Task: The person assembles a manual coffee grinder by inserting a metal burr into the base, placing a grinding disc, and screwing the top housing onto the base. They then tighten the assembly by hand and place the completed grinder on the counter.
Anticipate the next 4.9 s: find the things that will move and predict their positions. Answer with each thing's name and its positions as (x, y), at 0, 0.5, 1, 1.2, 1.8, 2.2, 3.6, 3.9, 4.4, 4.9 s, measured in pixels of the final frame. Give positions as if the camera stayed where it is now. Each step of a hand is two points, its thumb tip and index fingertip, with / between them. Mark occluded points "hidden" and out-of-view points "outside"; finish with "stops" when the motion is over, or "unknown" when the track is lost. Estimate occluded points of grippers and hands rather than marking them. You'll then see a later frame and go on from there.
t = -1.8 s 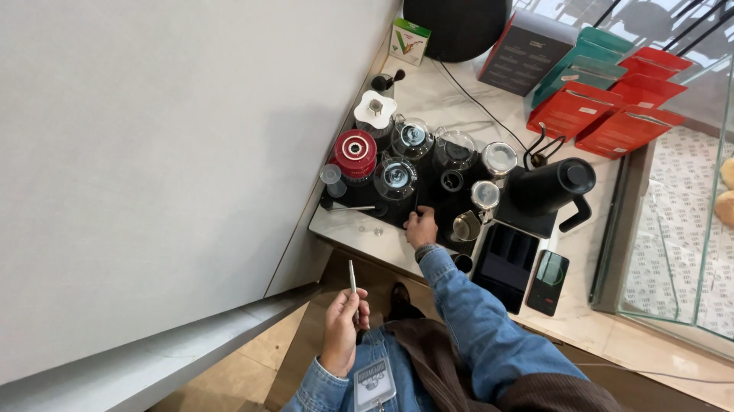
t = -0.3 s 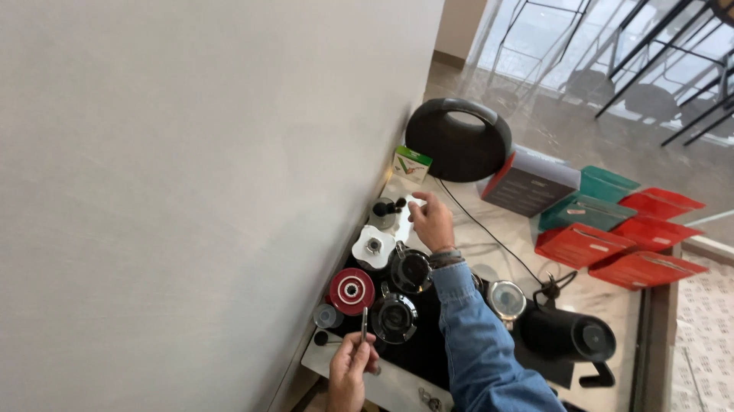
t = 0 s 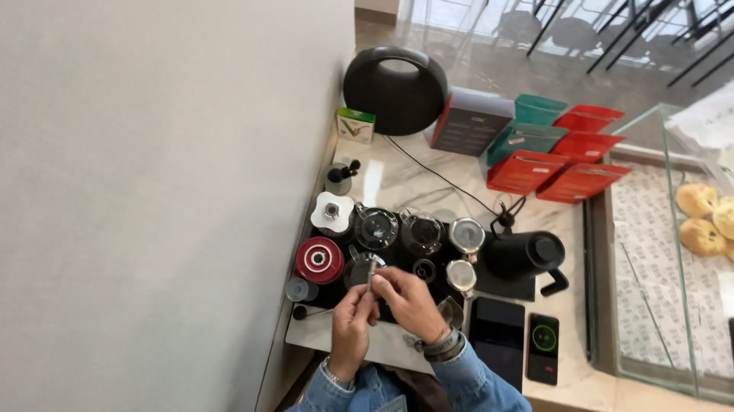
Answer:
black cylindrical grinder body: (423, 271) (425, 270) (422, 289) (419, 355) outside outside outside outside outside outside
steel grinder shaft: (372, 276) (483, 329) (485, 411) outside outside outside outside outside outside outside
crank handle with black lid and knob: (319, 311) (319, 311) (319, 311) (319, 311) (319, 311) (319, 311) (319, 311) (319, 311) (330, 300) outside
left hand: (371, 292)/(382, 291) (426, 291)/(411, 262) (430, 298)/(421, 273) (430, 364)/(419, 333) outside outside outside outside outside outside
right hand: (376, 278)/(369, 278) (487, 339)/(469, 330) outside/(484, 402) outside/(485, 407) outside outside outside (362, 314)/(359, 303) (351, 294)/(351, 292) outside

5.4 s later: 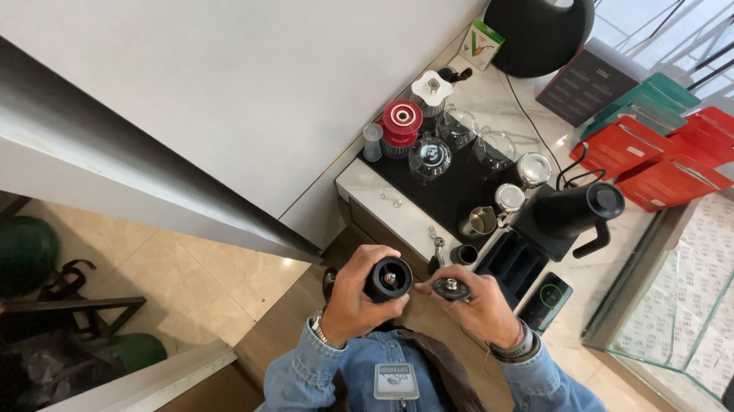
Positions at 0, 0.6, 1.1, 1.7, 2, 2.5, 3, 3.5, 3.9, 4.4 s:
black cylindrical grinder body: (389, 280) (371, 283) (341, 283) (335, 276) (340, 272) (344, 278) (341, 278) (328, 284) (327, 289) (308, 303)
steel grinder shaft: (390, 277) (373, 280) (344, 280) hidden hidden hidden hidden hidden hidden hidden
crank handle with black lid and knob: (445, 278) (431, 289) (369, 277) (338, 286) (342, 283) (326, 299) (326, 314) (342, 292) (354, 299) (331, 311)
left hand: (406, 293)/(398, 257) (390, 297)/(384, 260) (359, 300)/(352, 258) (352, 294)/(347, 251) (355, 287)/(350, 248) (362, 290)/(347, 246) (362, 291)/(340, 243) (358, 287)/(346, 274) (354, 298)/(347, 283) (333, 315)/(317, 283)
right hand: (429, 293)/(431, 284) (453, 267)/(424, 241) (387, 276)/(390, 238) (379, 274)/(349, 251) (390, 274)/(346, 250) (378, 289)/(347, 263) (363, 305)/(356, 276) (393, 278)/(378, 263) (382, 285)/(383, 273) (353, 322)/(378, 280)

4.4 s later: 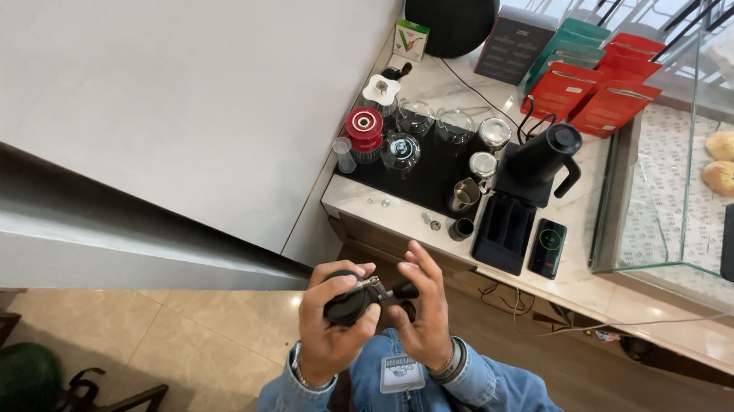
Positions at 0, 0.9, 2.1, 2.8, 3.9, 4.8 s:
black cylindrical grinder body: (349, 303) (368, 280) (360, 271) (356, 257) (339, 278) (358, 252)
crank handle with black lid and knob: (378, 291) (383, 274) (386, 265) hidden (367, 280) (386, 250)
small thin metal washer: (372, 200) (372, 200) hidden (357, 254) hidden hidden
left hand: (374, 307)/(351, 281) (342, 251)/(351, 248) (334, 255)/(358, 260) (333, 239)/(359, 246) (319, 260)/(341, 270) (335, 238)/(357, 245)
right hand: (393, 310)/(401, 266) (388, 288)/(392, 279) (369, 219)/(371, 221) (358, 260)/(359, 259) (404, 249)/(407, 253) (428, 219)/(429, 216)

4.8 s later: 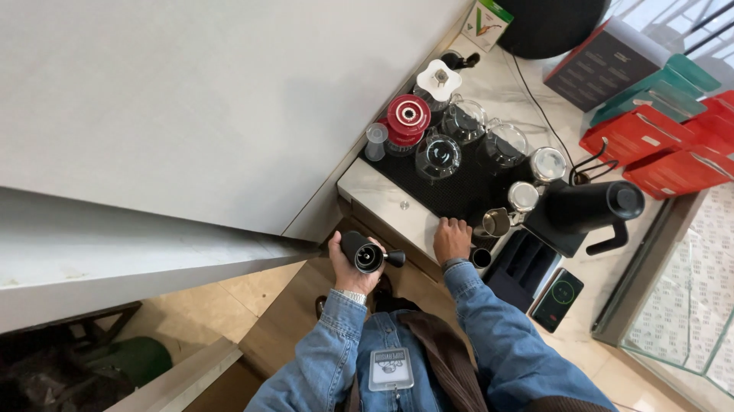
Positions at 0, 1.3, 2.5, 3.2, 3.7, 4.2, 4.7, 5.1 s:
black cylindrical grinder body: (361, 252) (368, 251) (369, 252) (379, 254) (380, 252) (383, 256) (378, 254) (367, 262)
crank handle with black lid and knob: (391, 257) hidden (398, 263) hidden hidden hidden (407, 265) (396, 271)
conical metal burr: (449, 244) (449, 244) (437, 257) (387, 272) (384, 262) (388, 263) (384, 257) (374, 267)
left hand: (341, 231)/(363, 244) (348, 230)/(368, 244) (350, 230)/(369, 244) (364, 234)/(384, 249) (363, 230)/(383, 244) (367, 229)/(390, 244) (357, 231)/(375, 242) (342, 242)/(359, 250)
right hand: (441, 228)/(444, 226) (372, 275)/(375, 273) (444, 263)/(442, 247) (381, 279)/(389, 274) (382, 282)/(387, 270) (380, 285)/(395, 262) (429, 237)/(430, 237) (407, 205)/(409, 199)

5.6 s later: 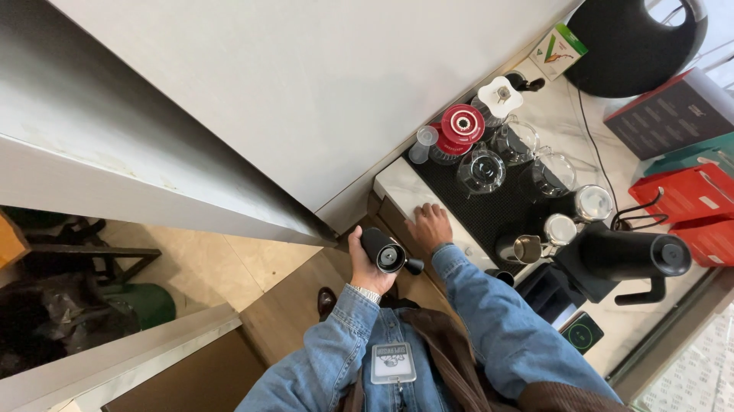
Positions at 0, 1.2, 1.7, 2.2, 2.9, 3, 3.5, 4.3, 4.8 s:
black cylindrical grinder body: (383, 251) (377, 244) (374, 240) (377, 238) (373, 239) (373, 239) (371, 241) (374, 242) (373, 236)
conical metal burr: (389, 256) (382, 251) (380, 247) (383, 246) (377, 247) (378, 246) (374, 247) (378, 250) hidden
left hand: (363, 227)/(379, 239) (362, 216)/(378, 232) (347, 216)/(375, 227) (356, 218)/(382, 243) (350, 213)/(375, 229) (352, 213)/(378, 230) (353, 211)/(372, 228) (360, 212)/(376, 229) (360, 210)/(380, 228)
right hand: (407, 217)/(418, 212) (391, 263)/(391, 259) (354, 287)/(361, 286) (348, 285)/(356, 280) (353, 289)/(358, 288) (353, 285)/(359, 285) (383, 267)/(378, 267) (381, 266)/(383, 251) (367, 261)/(364, 256)

